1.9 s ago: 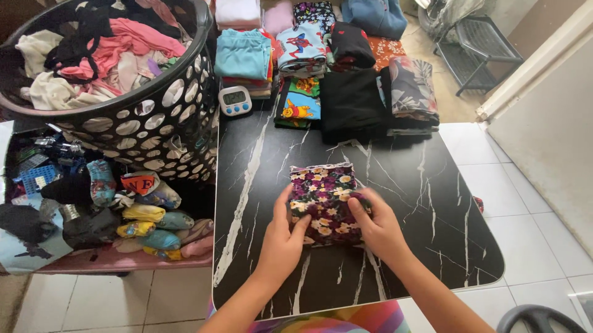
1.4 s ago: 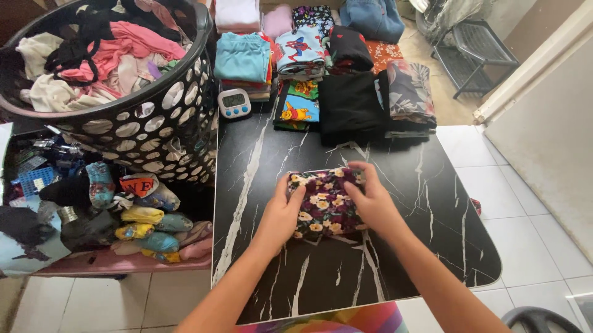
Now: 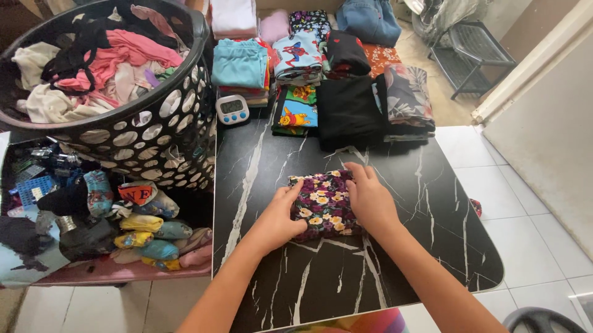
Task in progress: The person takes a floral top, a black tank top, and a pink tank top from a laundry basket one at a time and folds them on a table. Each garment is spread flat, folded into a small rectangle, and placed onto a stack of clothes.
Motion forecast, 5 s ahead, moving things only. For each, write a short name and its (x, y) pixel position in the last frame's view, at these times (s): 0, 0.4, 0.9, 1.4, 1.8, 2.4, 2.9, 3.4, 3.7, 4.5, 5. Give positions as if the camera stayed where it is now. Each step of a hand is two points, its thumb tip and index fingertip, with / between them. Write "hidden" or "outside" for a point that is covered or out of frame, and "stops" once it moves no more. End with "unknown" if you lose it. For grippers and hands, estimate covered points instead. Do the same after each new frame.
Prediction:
purple floral top: (324, 205) (320, 205) (320, 204) (317, 205) (317, 207) (317, 206) (363, 199) (367, 166) (367, 162) (358, 110) (351, 51)
left hand: (303, 223)/(298, 179) (298, 188)/(283, 174) (292, 174)/(287, 169) (302, 237)/(290, 231) (286, 239)/(276, 241) (301, 187)/(284, 183) (354, 191)/(370, 134) (327, 140)/(323, 135) (365, 181)/(355, 156) (347, 126)/(317, 83) (316, 70)/(305, 48)
right hand: (346, 182)/(347, 166) (310, 210)/(313, 181) (301, 229)/(315, 181) (319, 207)/(314, 183) (318, 208)/(314, 183) (307, 236)/(308, 191) (351, 200)/(342, 146) (389, 166)/(375, 154) (391, 162)/(382, 148) (400, 87)/(370, 91) (364, 39)/(368, 19)

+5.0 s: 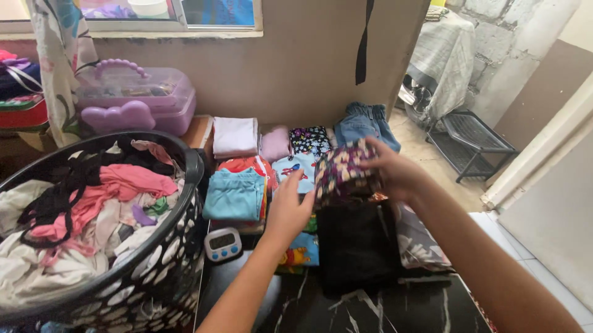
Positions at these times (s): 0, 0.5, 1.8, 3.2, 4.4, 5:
purple floral top: (347, 172) (306, 107) (305, 140) stops
black tank top: (72, 185) (72, 185) (72, 185) (70, 212) (91, 236) (60, 176)
pink tank top: (113, 191) (113, 191) (113, 191) (113, 191) (0, 223) (16, 220)
left hand: (312, 191)/(300, 170) (326, 185)/(312, 168) (296, 210)/(291, 183) (38, 275)/(28, 275) (61, 202)/(74, 207) (70, 245)/(73, 255)
right hand: (358, 164)/(360, 140) (319, 103)/(329, 84) (284, 160)/(279, 144) (101, 209)/(85, 194) (108, 241)/(103, 208) (62, 108)/(67, 117)

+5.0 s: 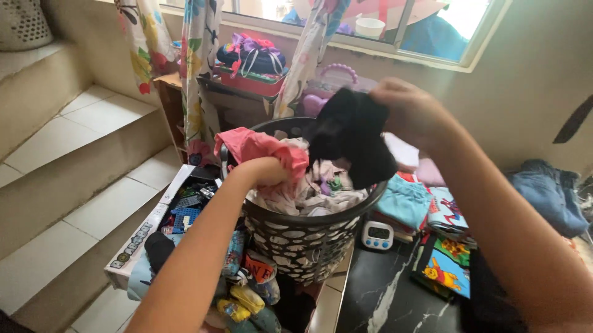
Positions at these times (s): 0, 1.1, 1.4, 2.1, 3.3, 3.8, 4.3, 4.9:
black tank top: (352, 134) outside outside outside outside outside outside outside
pink tank top: (261, 151) (345, 199) stops
left hand: (285, 180)/(281, 188) outside outside outside outside (404, 329)/(406, 315) (385, 290)/(404, 311) outside
right hand: (375, 94)/(371, 100) outside outside outside outside outside outside outside

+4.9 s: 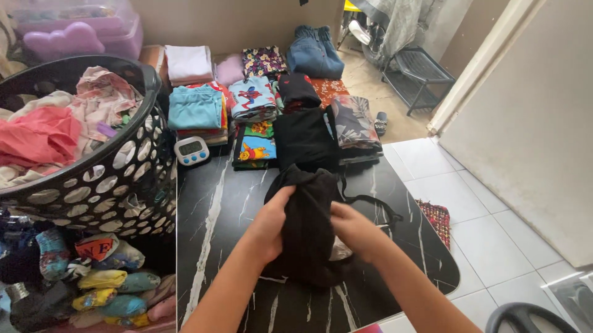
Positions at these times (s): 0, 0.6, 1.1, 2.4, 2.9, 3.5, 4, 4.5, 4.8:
black tank top: (308, 225) (310, 226) (312, 230) (329, 142) (299, 230) (301, 242) (298, 252) (301, 254) (301, 256)
left hand: (290, 187)/(314, 195) (266, 180)/(291, 189) (303, 203)/(318, 199) (242, 70)/(249, 62) (228, 292)/(238, 285) (293, 241)/(293, 229) (309, 257)/(292, 216) (313, 232)/(293, 202) (311, 207)/(299, 181)
right hand: (325, 215)/(318, 214) (489, 179)/(483, 199) (348, 200)/(335, 188) (391, 83)/(389, 73) (341, 287)/(336, 280) (373, 246)/(381, 225) (444, 233)/(438, 231) (387, 193)/(393, 193) (365, 178)/(373, 176)

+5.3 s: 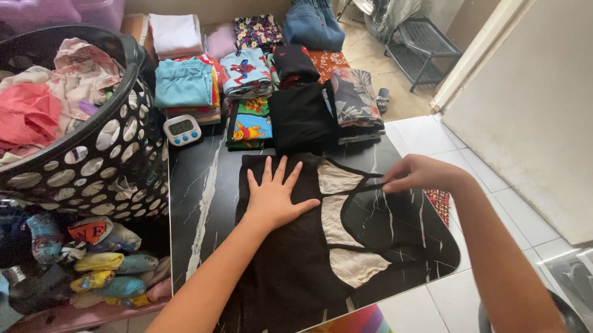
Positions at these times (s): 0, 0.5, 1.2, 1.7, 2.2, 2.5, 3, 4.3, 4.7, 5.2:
left hand: (317, 204)/(297, 161) (317, 206)/(297, 162) (318, 205)/(297, 162) (299, 195)/(280, 166) (282, 194)/(261, 169) (277, 231)/(263, 198) (256, 292)/(242, 298) (310, 325)/(283, 249) (276, 326)/(274, 317) (264, 312)/(260, 289)
right hand: (388, 186)/(380, 180) (409, 183)/(409, 188) (394, 175)/(402, 181) (339, 188)/(331, 175) (311, 191)/(321, 161) (309, 210)/(313, 177) (293, 255)/(297, 216) (342, 245)/(347, 208) outside/(332, 299) (362, 287)/(350, 275)

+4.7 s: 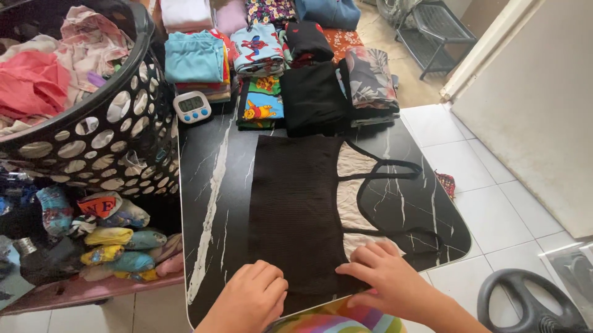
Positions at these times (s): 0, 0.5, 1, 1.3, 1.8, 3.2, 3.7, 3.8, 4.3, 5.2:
black tank top: (308, 217) (306, 212) (309, 202) (309, 200) (311, 200) (309, 202) (309, 198) (308, 203) (312, 205) (314, 208)
left hand: (284, 299)/(283, 290) (274, 284)/(270, 262) (257, 203)/(248, 193) (265, 227)/(266, 204) (275, 228)/(261, 195) (267, 158)/(267, 148) (259, 174)/(261, 170) (255, 210)/(262, 205) (256, 239)/(260, 227) (262, 180)/(251, 187)
right hand: (350, 308)/(340, 274) (370, 264)/(358, 253) (342, 198)/(344, 198) (344, 190)/(347, 188) (357, 186)/(363, 177) (326, 156)/(335, 146) (352, 167)/(347, 152) (353, 203)/(347, 191) (341, 235)/(336, 225) (298, 215)/(301, 181)

